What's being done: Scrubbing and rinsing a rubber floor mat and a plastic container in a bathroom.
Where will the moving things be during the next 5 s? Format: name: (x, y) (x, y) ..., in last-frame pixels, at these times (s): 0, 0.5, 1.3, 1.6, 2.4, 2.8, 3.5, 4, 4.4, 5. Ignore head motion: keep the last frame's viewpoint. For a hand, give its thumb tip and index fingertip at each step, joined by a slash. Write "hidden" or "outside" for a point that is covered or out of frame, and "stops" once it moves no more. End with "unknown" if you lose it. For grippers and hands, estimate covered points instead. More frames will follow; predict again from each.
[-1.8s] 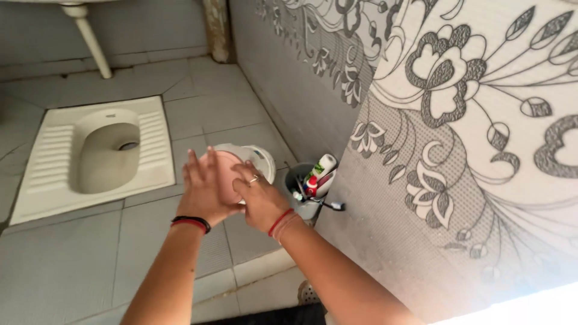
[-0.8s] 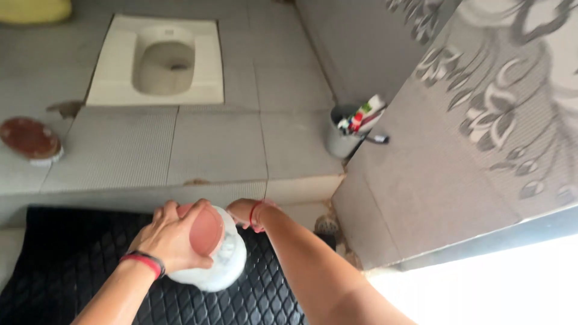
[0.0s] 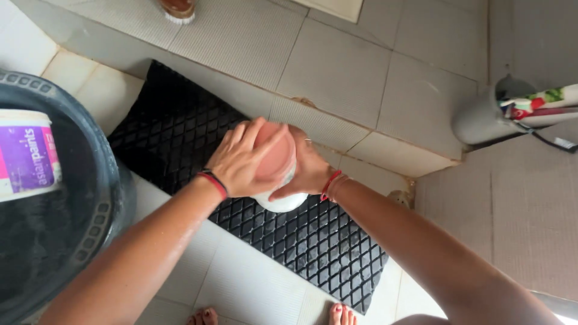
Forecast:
white translucent powder jar: (281, 185) (268, 188) (275, 186) (263, 172) (291, 180) (263, 206) (286, 182) (280, 182) stops
pink jar lid: (272, 151) (265, 160) (270, 157) (207, 133) (280, 134) (222, 173) (265, 136) (303, 149) (290, 162) (291, 165)
left hand: (281, 188)/(291, 132) (270, 193)/(291, 132) (274, 196)/(277, 127) (223, 128)/(208, 102) (279, 177)/(282, 177) (269, 199)/(275, 188) (279, 187)/(283, 186) (241, 151)/(245, 146) (221, 161)/(225, 154) (208, 168)/(218, 147)
right hand: (274, 201)/(284, 124) (274, 202)/(277, 128) (277, 200)/(278, 123) (274, 204)/(273, 125) (297, 139)/(297, 128) (254, 174)/(240, 144) (283, 139)/(277, 122) (304, 182)/(301, 162) (289, 209)/(261, 135) (305, 205)/(269, 142)

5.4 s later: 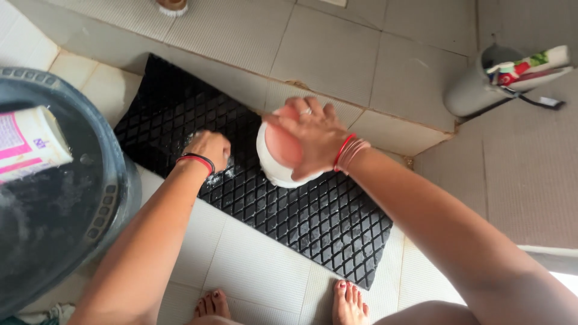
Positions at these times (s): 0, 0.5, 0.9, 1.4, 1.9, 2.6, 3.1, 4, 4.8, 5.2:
white translucent powder jar: (280, 162) (392, 70) (409, 65) (398, 85) stops
pink jar lid: (289, 137) (456, 18) (481, 1) (480, 16) stops
small white and pink paint bucket: (33, 143) (33, 143) (33, 143) (33, 143) (33, 143) (33, 143) (33, 143) (33, 143) (33, 143) (43, 187)
left hand: (220, 162)/(227, 155) (309, 123)/(315, 113) (292, 114)/(299, 106) (146, 156)/(151, 146) outside unknown
right hand: (302, 183)/(266, 117) (386, 88)/outside (431, 49)/(439, 10) (233, 93)/(224, 67) outside unknown

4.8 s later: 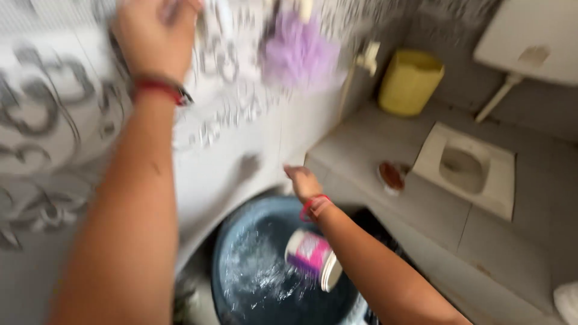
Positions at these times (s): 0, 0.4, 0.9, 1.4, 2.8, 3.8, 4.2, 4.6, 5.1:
small white and pink paint bucket: (313, 259) (305, 261) (311, 262) (439, 277) outside outside outside (541, 318) (554, 257)
left hand: (203, 18)/(199, 16) (271, 265)/(270, 259) (276, 259)/(273, 251) (360, 243)/(360, 235) (405, 323)/(388, 297) outside/(428, 316) (411, 324)/(403, 293) (409, 293)/(389, 267) (380, 305)/(376, 282)
right hand: (287, 169)/(284, 173) (297, 270)/(338, 244) (314, 273)/(309, 237) (441, 303)/(435, 288) outside outside outside outside (538, 266)/(566, 286)

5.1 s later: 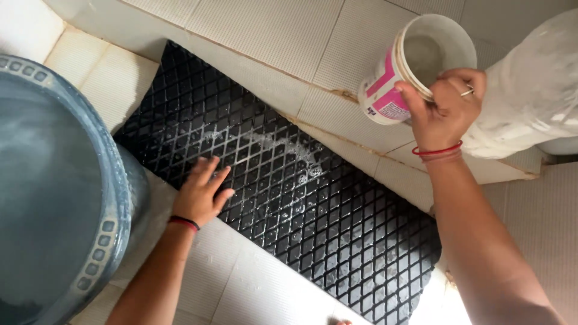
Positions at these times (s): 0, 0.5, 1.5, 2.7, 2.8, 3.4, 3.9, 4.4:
small white and pink paint bucket: (417, 70) (419, 51) stops
brown oval scrub brush: outside outside outside outside outside outside (199, 16) (289, 134)
left hand: (229, 188)/(223, 162) (237, 182)/(232, 168) (297, 195)/(274, 164) (221, 110)/(171, 100) (220, 108)/(169, 93) (218, 98)/(171, 83) (219, 110)/(177, 90) (231, 174)/(211, 151)
right hand: (396, 91)/(428, 109) (315, 201)/(317, 171) (353, 179)/(373, 186) (218, 77)/(206, 58) (203, 56)/(190, 26) (178, 6)/outside (197, 35)/(219, 13) (299, 187)/(298, 170)

